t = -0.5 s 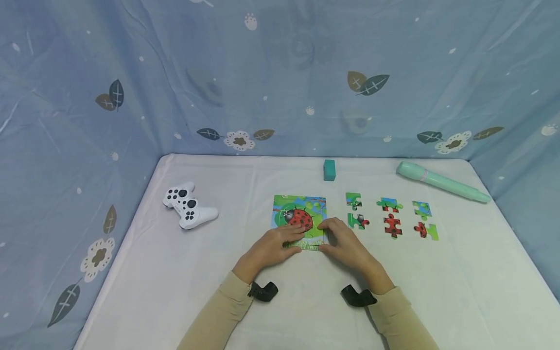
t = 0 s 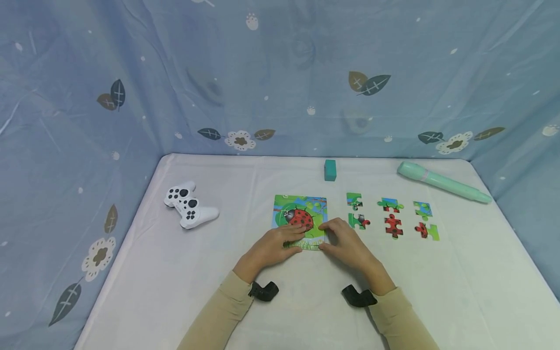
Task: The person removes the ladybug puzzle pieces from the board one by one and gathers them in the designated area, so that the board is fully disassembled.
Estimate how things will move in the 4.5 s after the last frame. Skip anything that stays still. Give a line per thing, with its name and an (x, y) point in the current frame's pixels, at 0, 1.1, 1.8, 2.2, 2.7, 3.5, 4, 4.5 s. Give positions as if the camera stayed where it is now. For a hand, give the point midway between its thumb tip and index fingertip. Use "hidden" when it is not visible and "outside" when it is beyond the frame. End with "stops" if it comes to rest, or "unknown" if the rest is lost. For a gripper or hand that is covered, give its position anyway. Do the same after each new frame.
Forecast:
light green and white corner puzzle piece: (318, 241) (323, 231) (393, 235) (428, 247) (431, 252) stops
right hand: (321, 239) (327, 233) (401, 238) (437, 250) (440, 255) (369, 235) (308, 237) (305, 235)

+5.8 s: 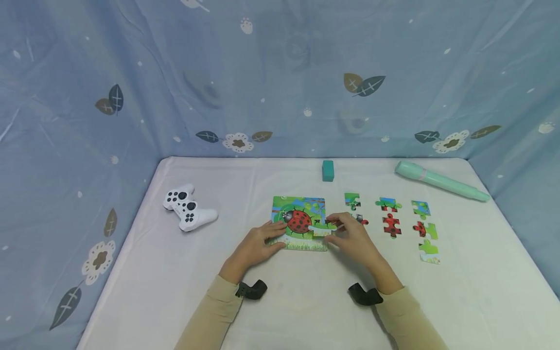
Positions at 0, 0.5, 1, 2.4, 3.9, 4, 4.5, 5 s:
green edge puzzle piece with ladybug legs: (322, 229) (363, 238) (396, 246) stops
right hand: (327, 230) (370, 238) (403, 247) (339, 231) (288, 238) stops

